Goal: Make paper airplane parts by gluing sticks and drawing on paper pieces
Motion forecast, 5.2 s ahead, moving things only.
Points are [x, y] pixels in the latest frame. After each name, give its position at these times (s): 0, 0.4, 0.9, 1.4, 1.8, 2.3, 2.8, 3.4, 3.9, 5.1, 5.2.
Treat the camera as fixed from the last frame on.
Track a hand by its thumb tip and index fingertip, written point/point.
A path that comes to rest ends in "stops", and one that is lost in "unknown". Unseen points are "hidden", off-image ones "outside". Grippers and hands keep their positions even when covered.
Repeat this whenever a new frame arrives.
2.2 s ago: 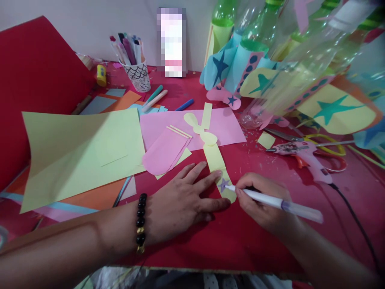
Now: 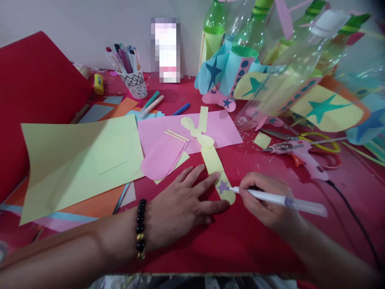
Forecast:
white marker with purple tip: [278, 200] [276, 198] [273, 198] [275, 199] [271, 202] [270, 207] [269, 207] [271, 193] [266, 193] [277, 188] [278, 184]
right hand: [242, 189]/[242, 196] [242, 189]/[244, 197] [239, 190]/[242, 197] [240, 191]/[243, 198] [238, 193]/[239, 201] [236, 198]/[238, 205] [235, 197]/[237, 205] [238, 185]/[239, 188] [236, 183]/[236, 186] [242, 179]/[242, 182] [244, 175]/[244, 179]

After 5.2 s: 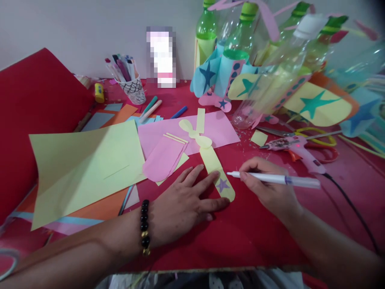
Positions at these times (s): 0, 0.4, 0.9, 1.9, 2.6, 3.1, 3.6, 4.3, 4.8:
white marker with purple tip: [274, 179] [276, 166] [280, 168] [256, 175] [257, 190] [253, 186] [250, 199] [241, 207] [245, 202]
yellow paper wing with solid purple star: [220, 177] [220, 177] [220, 177] [220, 177] [209, 210] [208, 211] [193, 179] [202, 160] [206, 160]
yellow rounded paper wing: [207, 152] [207, 152] [207, 152] [207, 152] [209, 173] [223, 179] [211, 190] [217, 185] [222, 188]
left hand: [214, 212]/[230, 202] [213, 215]/[229, 201] [215, 206]/[228, 182] [201, 173]/[208, 164] [203, 175]/[204, 173] [211, 189]/[209, 189] [189, 186]/[203, 185] [192, 173]/[203, 156] [211, 200]/[211, 200]
right hand: [242, 172]/[242, 176] [249, 161]/[250, 165] [254, 161]/[253, 164] [239, 169]/[234, 166] [234, 186]/[228, 176] [233, 185]/[227, 174] [231, 198]/[224, 190] [225, 203]/[219, 198] [230, 197]/[228, 191]

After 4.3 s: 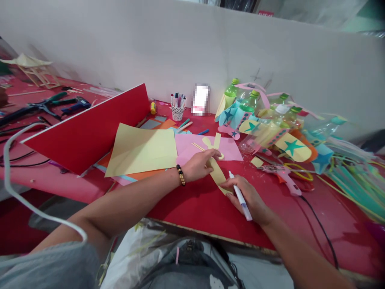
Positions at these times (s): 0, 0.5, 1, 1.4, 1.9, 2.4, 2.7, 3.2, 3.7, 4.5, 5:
white marker with purple tip: [240, 196] [243, 194] [257, 187] [260, 181] [257, 181] [257, 182] stops
yellow rounded paper wing: [224, 185] [227, 187] [224, 179] stops
left hand: [210, 169]/[220, 159] [220, 189]/[219, 191] [222, 202]/[224, 187] [223, 201]/[231, 189] stops
right hand: [229, 194]/[226, 187] [233, 190]/[232, 184] [241, 180]/[240, 175] [242, 182]/[237, 180] [239, 180]/[236, 178] [235, 180]/[234, 180] stops

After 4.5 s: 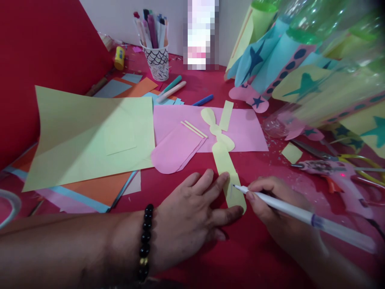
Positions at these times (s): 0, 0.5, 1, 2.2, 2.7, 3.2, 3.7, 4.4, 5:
white marker with purple tip: [303, 215] [298, 215] [310, 221] [294, 222] [307, 214] [308, 212] [317, 220] [305, 220] [299, 229]
right hand: [250, 192]/[250, 195] [248, 192]/[249, 196] [254, 198]/[258, 207] [243, 197]/[245, 204] [254, 190]/[257, 199] [256, 189]/[259, 198] [258, 191]/[261, 200] [253, 194]/[256, 202] [246, 203]/[249, 213]

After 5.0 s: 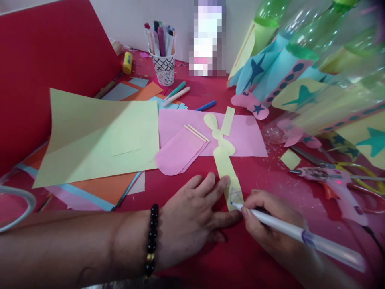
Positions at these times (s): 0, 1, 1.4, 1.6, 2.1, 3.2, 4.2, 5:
white marker with purple tip: [296, 232] [292, 227] [289, 231] [288, 230] [294, 229] [313, 229] stops
right hand: [246, 206]/[248, 215] [243, 202]/[243, 205] [241, 204]/[240, 209] [240, 203]/[240, 209] [244, 202]/[244, 208] [258, 204]/[262, 213] [256, 203]/[259, 213] [255, 202]/[259, 212]

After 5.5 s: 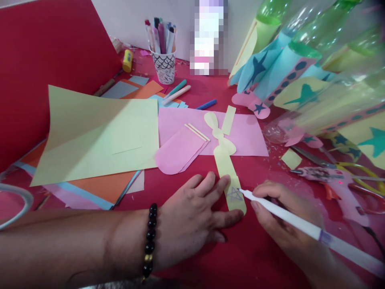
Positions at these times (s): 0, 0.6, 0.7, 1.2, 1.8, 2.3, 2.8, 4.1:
white marker with purple tip: [312, 230] [296, 224] [296, 222] [296, 222] [294, 224] [288, 215] [295, 221] [296, 225]
right hand: [256, 200]/[255, 200] [249, 199]/[251, 204] [250, 198]/[251, 203] [250, 198]/[252, 204] [249, 201]/[251, 207] [247, 193]/[247, 197] [249, 196]/[251, 201] [249, 202]/[250, 206]

